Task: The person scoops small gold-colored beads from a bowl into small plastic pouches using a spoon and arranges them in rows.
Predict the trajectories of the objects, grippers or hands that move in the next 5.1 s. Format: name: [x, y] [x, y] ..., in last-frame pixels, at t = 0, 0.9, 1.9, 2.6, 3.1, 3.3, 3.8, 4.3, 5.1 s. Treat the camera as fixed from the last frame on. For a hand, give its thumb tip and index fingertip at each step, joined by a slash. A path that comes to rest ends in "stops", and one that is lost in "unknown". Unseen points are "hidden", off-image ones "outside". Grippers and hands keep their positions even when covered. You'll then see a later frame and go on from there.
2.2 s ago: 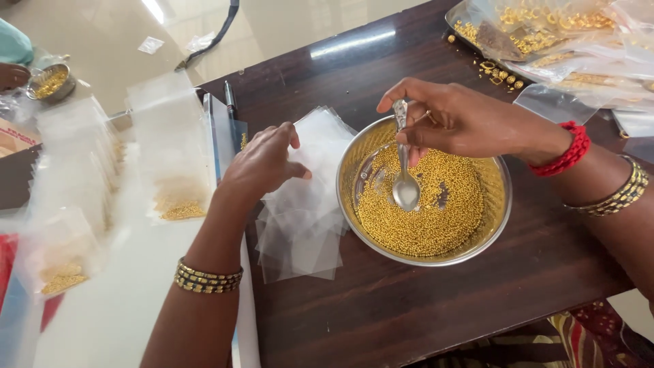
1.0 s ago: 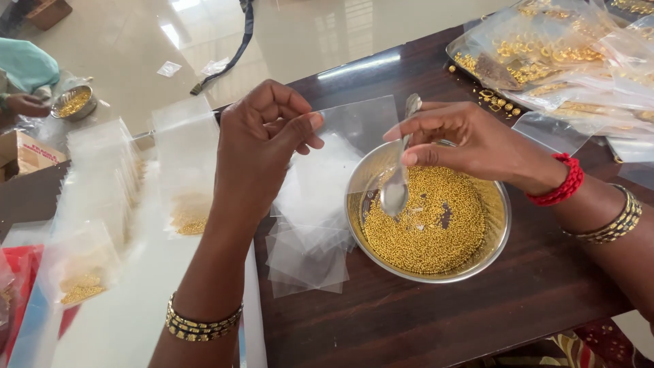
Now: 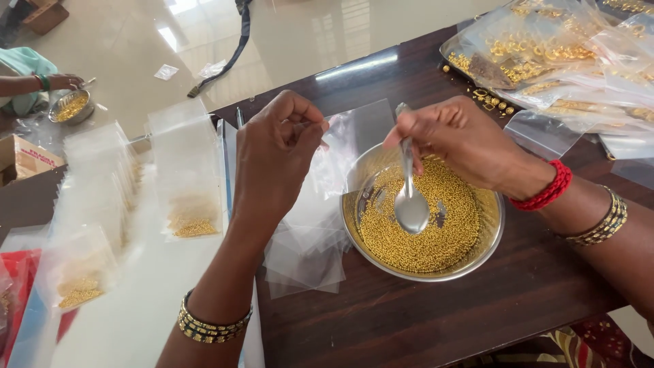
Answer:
metal spoon: [409, 180] [422, 162] [421, 179] [393, 155] [403, 166] [408, 170] [393, 173] [394, 196] [405, 169]
small clear plastic pouch: [358, 141] [384, 129] [374, 148] [363, 150] [362, 143] [348, 126] [350, 143] [347, 144] [342, 145]
left hand: [322, 125]/[319, 126] [366, 152]/[363, 138] [366, 160]/[360, 138] [349, 136]/[344, 140] [334, 144]/[344, 134] [307, 137]/[322, 130] [312, 139]/[326, 137] [304, 150]/[324, 141] [301, 155]/[319, 143]
right hand: [408, 122]/[396, 149] [417, 106]/[412, 129] [399, 161]/[393, 148] [394, 183]/[378, 164] [383, 194]/[367, 179] [405, 147]/[393, 92] [394, 148]/[383, 128] [400, 173]/[377, 158] [416, 136]/[406, 124]

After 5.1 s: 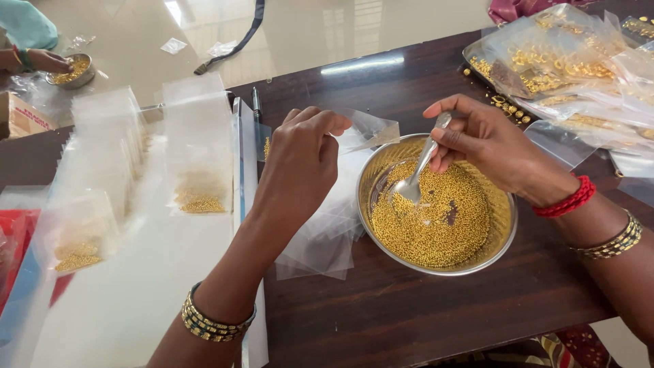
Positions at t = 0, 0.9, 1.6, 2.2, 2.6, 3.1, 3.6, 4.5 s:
metal spoon: [422, 164] [427, 155] [428, 155] [429, 150] [429, 147] [429, 152] [423, 164] [438, 158]
right hand: [438, 131]/[427, 119] [445, 124]/[436, 108] [445, 123]/[435, 109] [448, 121]/[438, 106] [452, 114]/[441, 100] [447, 120]/[438, 109] [437, 140]/[426, 120] [455, 119]/[439, 109]

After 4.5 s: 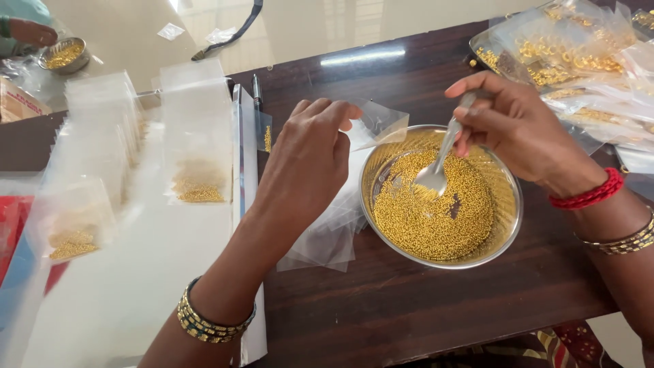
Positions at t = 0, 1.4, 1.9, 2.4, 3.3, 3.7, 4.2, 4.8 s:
metal spoon: [445, 150] [451, 111] [462, 123] [492, 109] [477, 119] [473, 125] [458, 135] [449, 139]
small clear plastic pouch: [379, 124] [389, 149] [389, 145] [244, 134] [208, 188] [211, 180] stops
left hand: [337, 131]/[354, 113] [380, 154]/[375, 137] [376, 146]/[375, 126] [217, 105]/[219, 106] [217, 218]/[158, 153] [231, 203]/[190, 136] [350, 180]/[332, 138] [343, 125]/[329, 129]
right hand: [463, 109]/[446, 98] [494, 89]/[507, 58] [508, 128]/[526, 103] [530, 101]/[557, 65] [509, 102]/[522, 75] [497, 112]/[509, 83] [479, 128]/[484, 98] [474, 142]/[450, 123]

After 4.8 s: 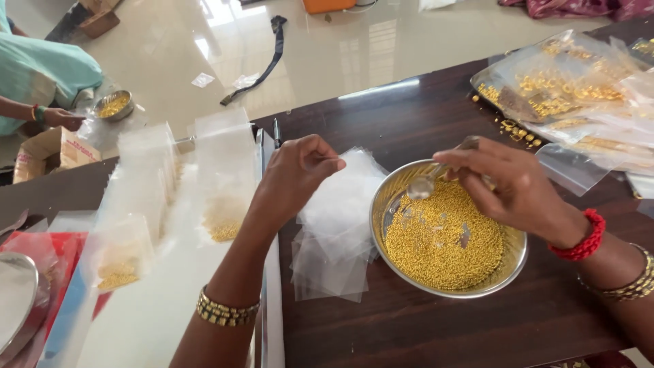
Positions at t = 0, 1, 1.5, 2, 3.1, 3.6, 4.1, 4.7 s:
metal spoon: [439, 171] [448, 166] [443, 176] [446, 170] [442, 172] [441, 173] [416, 191] [421, 191]
small clear plastic pouch: [347, 179] [386, 187] [393, 195] [404, 193] [402, 167] [380, 165] stops
left hand: [342, 162]/[331, 166] [371, 166]/[358, 157] [378, 172]/[367, 165] [384, 175]/[379, 174] [391, 189]/[399, 158] [346, 170]/[364, 147] [341, 169]/[359, 151] [342, 167]/[358, 150]
right hand: [463, 173]/[439, 157] [430, 217]/[421, 168] [435, 221]/[421, 178] [433, 198]/[427, 179] [423, 197]/[431, 191] [450, 157]/[438, 147] [425, 178]/[413, 144] [431, 170]/[421, 146]

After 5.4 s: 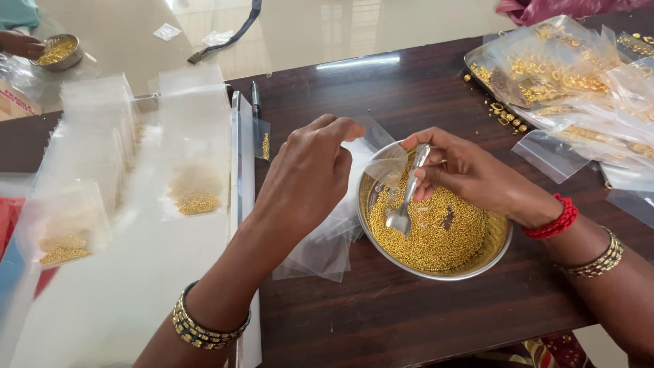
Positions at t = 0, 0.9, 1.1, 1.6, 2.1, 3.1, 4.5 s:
metal spoon: [409, 191] [456, 126] [468, 114] [460, 127] [461, 127] [497, 108] [447, 142]
small clear plastic pouch: [380, 151] [388, 160] [404, 179] [418, 193] [416, 187] [373, 202] [79, 234]
left hand: [339, 148]/[358, 132] [357, 159]/[368, 147] [373, 169]/[381, 158] [392, 184]/[394, 171] [391, 179]/[393, 177] [375, 161]/[351, 194] [114, 247]/[54, 231]
right hand: [419, 172]/[402, 150] [483, 105]/[477, 81] [506, 93]/[511, 59] [497, 104]/[498, 64] [494, 107]/[504, 67] [529, 96]/[558, 63] [462, 139]/[469, 102]

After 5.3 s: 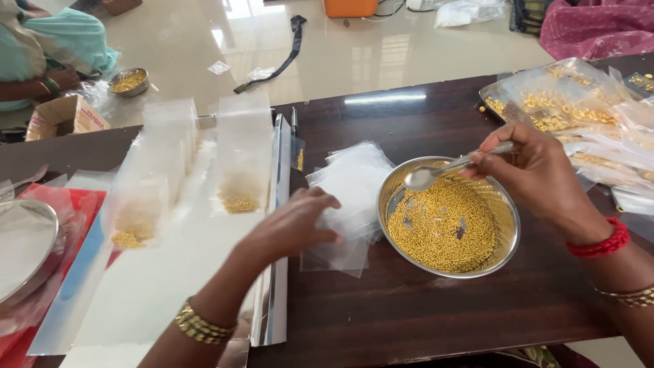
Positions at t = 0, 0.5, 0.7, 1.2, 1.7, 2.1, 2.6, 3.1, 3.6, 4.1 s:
metal spoon: [455, 165] [446, 161] [450, 154] [428, 149] [428, 171] [449, 169] [436, 176] [454, 147] [464, 146] [485, 183]
small clear plastic pouch: hidden [342, 224] [341, 196] [421, 141] [428, 142] [434, 159] [434, 168] [441, 168] [412, 168] [405, 171]
left hand: [339, 242]/[335, 206] [333, 216]/[331, 214] [337, 171]/[333, 171] [399, 138]/[392, 119] [397, 138]/[385, 107] [446, 159]/[436, 111] [418, 163]/[426, 153] [435, 176]/[455, 160] [394, 162]/[403, 145] [389, 161]/[394, 149]
right hand: [482, 158]/[480, 151] [471, 151]/[461, 147] [484, 139]/[477, 138] [466, 160]/[446, 151] [457, 170]/[448, 167] [446, 184]/[449, 175] [428, 192]/[439, 185] [457, 159]/[458, 154] [477, 151]/[472, 117] [514, 175]/[485, 162]

